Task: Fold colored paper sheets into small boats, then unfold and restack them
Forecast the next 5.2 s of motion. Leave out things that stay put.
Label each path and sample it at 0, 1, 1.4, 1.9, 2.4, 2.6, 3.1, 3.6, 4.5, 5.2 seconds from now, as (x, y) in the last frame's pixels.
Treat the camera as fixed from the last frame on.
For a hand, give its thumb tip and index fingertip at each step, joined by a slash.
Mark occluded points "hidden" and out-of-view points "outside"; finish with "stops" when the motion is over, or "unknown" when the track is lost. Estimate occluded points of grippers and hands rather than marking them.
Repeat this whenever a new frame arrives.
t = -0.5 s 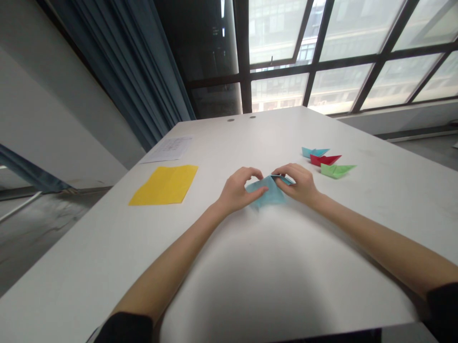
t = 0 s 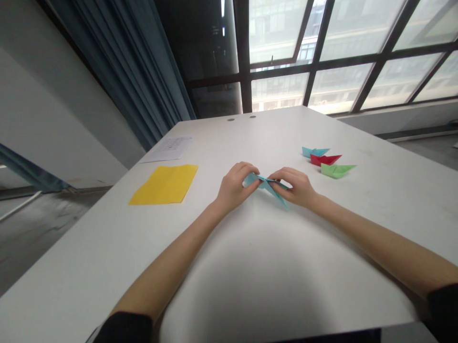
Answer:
light blue origami paper sheet: (266, 185) (266, 187) (268, 188) (263, 182) (256, 181) (254, 173) (262, 174) (274, 175) (266, 178) (264, 181)
left hand: (259, 180)/(258, 177) (261, 182)/(261, 180) (261, 184)/(260, 181) (253, 177)/(254, 176) (247, 173)/(248, 172) (245, 169)/(244, 168) (247, 173)/(245, 173) (247, 171)/(254, 181) (240, 168)/(235, 165) (253, 183)/(253, 175)
right hand: (272, 185)/(269, 183) (272, 187)/(271, 188) (271, 186)/(270, 185) (274, 177)/(272, 175) (283, 164)/(287, 150) (279, 168)/(281, 161) (278, 171)/(273, 167) (282, 160)/(275, 160) (287, 164)/(286, 160) (281, 174)/(278, 166)

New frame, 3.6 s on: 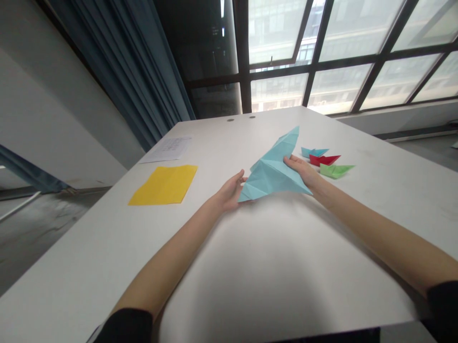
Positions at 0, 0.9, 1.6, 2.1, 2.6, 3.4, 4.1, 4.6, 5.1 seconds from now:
light blue origami paper sheet: (273, 172) (266, 176) (263, 178) (261, 182) (261, 177) (267, 180) (267, 191) (269, 186) (268, 183)
left hand: (246, 169)/(254, 179) (239, 166)/(235, 163) (253, 181)/(253, 173) (248, 175)/(246, 167) (250, 173)/(248, 170) (254, 173)/(255, 173) (262, 178)/(263, 177) (260, 176)/(258, 173) (259, 175)/(258, 174)
right hand: (281, 158)/(275, 158) (287, 162)/(286, 158) (280, 172)/(277, 164) (282, 169)/(279, 161) (279, 170)/(277, 166) (275, 168)/(273, 167) (273, 179)/(272, 177) (276, 172)/(276, 174) (272, 171)/(272, 173)

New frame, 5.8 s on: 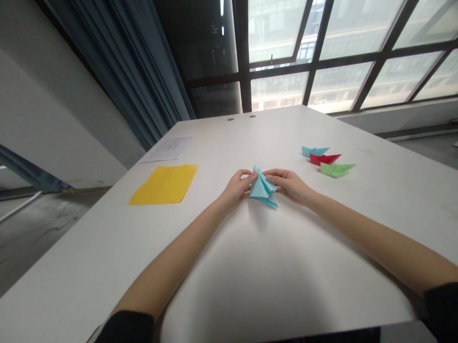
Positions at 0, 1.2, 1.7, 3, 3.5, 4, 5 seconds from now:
light blue origami paper sheet: (262, 188) (262, 190) (264, 191) (263, 184) (268, 183) (262, 180) (257, 174)
left hand: (261, 173)/(253, 175) (260, 175)/(257, 177) (259, 174)/(255, 169) (257, 177)/(253, 173) (268, 201)/(265, 173) (254, 177)/(254, 178) (247, 182)/(241, 173)
right hand: (267, 178)/(262, 177) (270, 177)/(268, 175) (268, 178)/(265, 178) (270, 176)/(269, 173) (272, 173)/(271, 171) (273, 169)/(268, 170) (272, 177)/(270, 172)

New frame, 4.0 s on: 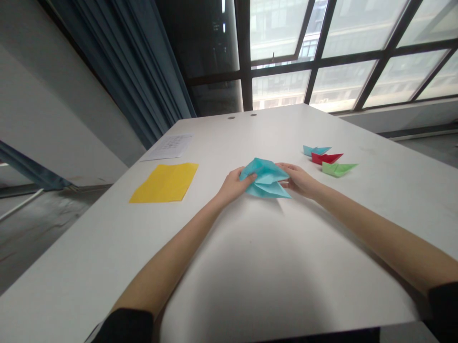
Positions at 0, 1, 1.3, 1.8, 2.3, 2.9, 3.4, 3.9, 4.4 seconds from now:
light blue origami paper sheet: (264, 178) (259, 172) (257, 171) (269, 178) (272, 172) (266, 176) (263, 175) (263, 182) (264, 187)
left hand: (256, 175)/(256, 176) (248, 180)/(243, 171) (250, 181)/(244, 171) (247, 183)/(238, 168) (249, 187)/(240, 169) (248, 177)/(241, 165) (240, 174)/(242, 166) (248, 175)/(246, 169) (255, 175)/(253, 174)
right hand: (275, 167)/(270, 168) (274, 175)/(272, 170) (267, 186)/(267, 172) (288, 167)/(287, 168) (287, 164)/(287, 166) (284, 167)/(283, 169) (285, 165)/(283, 160) (279, 173)/(276, 168) (276, 173)/(276, 171)

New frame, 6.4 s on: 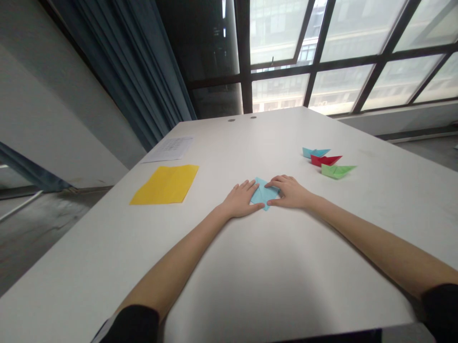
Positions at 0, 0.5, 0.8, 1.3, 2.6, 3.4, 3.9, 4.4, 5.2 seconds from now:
left hand: (264, 206)/(260, 185) (257, 189)/(252, 188) (261, 197)/(260, 199) (263, 199)/(259, 183) (251, 192)/(249, 181) (263, 197)/(265, 193) (265, 200)/(258, 194) (264, 199)/(254, 195) (248, 192)/(254, 188)
right hand: (269, 204)/(265, 187) (269, 193)/(267, 194) (270, 190)/(269, 185) (269, 192)/(262, 183) (277, 188)/(274, 178) (275, 192)/(270, 190) (279, 184)/(279, 185) (272, 199)/(266, 198) (272, 200)/(266, 199)

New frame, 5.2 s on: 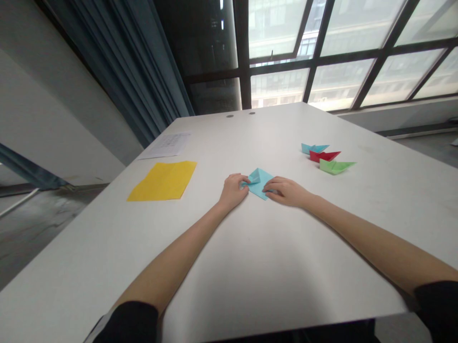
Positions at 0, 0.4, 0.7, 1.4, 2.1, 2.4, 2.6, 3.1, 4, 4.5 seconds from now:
light blue origami paper sheet: (260, 183) (260, 183) (260, 182) (262, 184) (260, 180) (258, 181) (256, 181) (257, 169) (261, 183) (263, 185)
left hand: (245, 187)/(251, 183) (242, 186)/(250, 180) (248, 189)/(258, 188) (252, 191)/(261, 185) (244, 181)/(245, 180) (248, 184)/(246, 179) (250, 186)/(243, 175) (252, 180)/(245, 172) (255, 192)/(260, 189) (260, 194)/(259, 194)
right hand: (269, 195)/(263, 194) (269, 195)/(264, 193) (268, 194)/(262, 189) (271, 199)/(263, 199) (269, 201)/(262, 199) (268, 200)/(264, 199) (268, 196)/(265, 197) (267, 181)/(274, 170) (267, 200)/(265, 195) (273, 183)/(273, 175)

